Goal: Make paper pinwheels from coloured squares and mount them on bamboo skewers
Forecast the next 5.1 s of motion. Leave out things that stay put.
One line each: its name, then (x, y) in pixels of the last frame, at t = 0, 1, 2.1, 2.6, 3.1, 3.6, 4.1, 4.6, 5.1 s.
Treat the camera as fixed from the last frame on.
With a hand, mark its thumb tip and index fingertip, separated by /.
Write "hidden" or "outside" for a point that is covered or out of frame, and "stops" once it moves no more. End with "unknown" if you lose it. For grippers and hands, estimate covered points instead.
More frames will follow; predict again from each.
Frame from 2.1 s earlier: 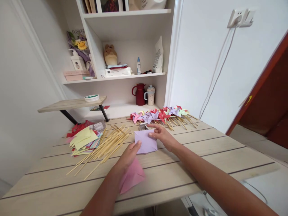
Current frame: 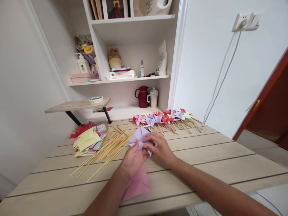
lilac paper square (pinwheel): (141, 139) (141, 140) (149, 144) (150, 145) (149, 138) (140, 140) (140, 142) (140, 144) (144, 144)
left hand: (140, 138)/(147, 138) (139, 138)/(148, 136) (149, 148)/(150, 139) (150, 146)/(152, 144) (148, 143)/(147, 136) (138, 140)/(138, 139) (137, 140)/(138, 140) (139, 142)/(139, 139) (143, 145)/(143, 147)
right hand: (143, 144)/(143, 144) (144, 143)/(146, 146) (151, 136)/(149, 127) (149, 144)/(150, 141) (149, 139)/(148, 136) (148, 138)/(149, 127) (149, 144)/(144, 139) (147, 150)/(143, 148) (146, 151)/(146, 153)

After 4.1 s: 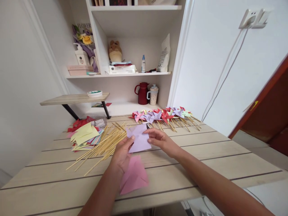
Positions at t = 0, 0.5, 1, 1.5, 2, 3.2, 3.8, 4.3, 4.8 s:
left hand: (137, 136)/(137, 135) (138, 137)/(138, 135) (142, 140)/(142, 142) (142, 139)/(142, 140) (141, 139)/(140, 140) (139, 138)/(138, 136) (142, 139)/(141, 138) (145, 140)/(142, 138) (142, 141)/(142, 141)
right hand: (148, 140)/(144, 135) (146, 146)/(142, 144) (145, 147)/(145, 148) (145, 146)/(144, 145) (144, 146)/(147, 147) (145, 146)/(145, 144) (144, 145)/(148, 144) (144, 145)/(149, 144) (145, 142)/(147, 126)

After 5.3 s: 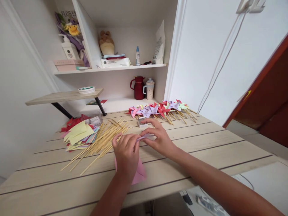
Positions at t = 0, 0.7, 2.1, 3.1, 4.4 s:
lilac paper square (pinwheel): (142, 137) (144, 129) (134, 137) stops
left hand: (137, 138)/(142, 139) (142, 136)/(128, 124) (135, 134)/(133, 133) (139, 136)/(136, 137) (137, 135)/(136, 135)
right hand: (141, 138)/(141, 138) (143, 132)/(143, 130) (144, 137)/(140, 122) (140, 142)/(141, 143) (141, 140)/(143, 142)

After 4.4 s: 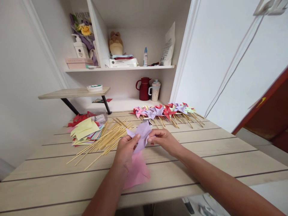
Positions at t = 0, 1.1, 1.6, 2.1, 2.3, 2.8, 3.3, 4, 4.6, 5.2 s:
lilac paper square (pinwheel): (141, 137) (143, 137) (143, 137) (146, 137) (147, 138) (150, 132) (148, 134) (146, 137) (136, 132) (138, 133)
left hand: (143, 134)/(141, 135) (146, 135)/(143, 140) (145, 135)/(143, 136) (142, 137)/(145, 138) (144, 138)/(147, 139) (146, 135)/(132, 120) (151, 136)/(146, 131) (146, 136)/(143, 137) (134, 133)/(130, 132) (138, 133)/(135, 133)
right hand: (147, 140)/(149, 142) (145, 138)/(150, 141) (145, 137)/(149, 139) (147, 136)/(145, 130) (148, 136)/(146, 138) (150, 132)/(148, 129) (150, 136)/(150, 134) (147, 139)/(148, 138) (148, 139)/(143, 133) (145, 141)/(142, 141)

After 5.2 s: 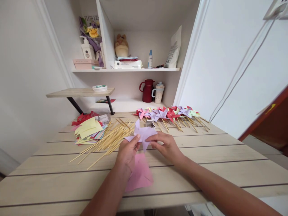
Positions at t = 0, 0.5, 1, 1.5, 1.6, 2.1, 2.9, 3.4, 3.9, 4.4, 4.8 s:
lilac paper square (pinwheel): (142, 135) (143, 134) (141, 134) (141, 134) (141, 134) (143, 137) (146, 139) stops
left hand: (142, 135)/(139, 135) (145, 136)/(141, 135) (141, 134)/(136, 134) (140, 134)/(135, 134) (140, 133)/(136, 134) (146, 136)/(143, 136) (148, 138)/(146, 139) (148, 137)/(147, 138) (148, 138)/(146, 139) stops
right hand: (148, 143)/(145, 142) (148, 140)/(151, 143) (158, 135)/(153, 130) (152, 137)/(151, 139) (152, 138)/(150, 139) (150, 141)/(147, 138) (150, 141)/(152, 144) (153, 136)/(155, 139) (150, 141)/(153, 142) stops

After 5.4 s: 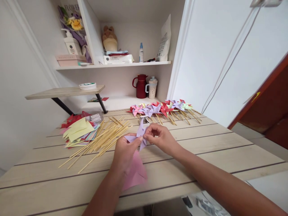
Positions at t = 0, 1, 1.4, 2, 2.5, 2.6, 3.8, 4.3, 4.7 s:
lilac paper square (pinwheel): (140, 136) (139, 135) (138, 135) (145, 121) (141, 129) (141, 129) (140, 129) (134, 125) (132, 126)
left hand: (144, 137)/(142, 137) (141, 136)/(139, 137) (140, 135)/(137, 132) (120, 117)/(125, 120) (143, 130)/(140, 126) (143, 130)/(140, 126) (142, 131)/(141, 128) (137, 128)/(135, 126) (135, 127)/(133, 125)
right hand: (142, 136)/(147, 138) (141, 138)/(142, 137) (140, 138)/(144, 138) (148, 123)/(149, 122) (145, 132)/(145, 132) (145, 132)/(145, 132) (144, 131)/(145, 131) (152, 116)/(153, 119) (154, 123)/(154, 125)

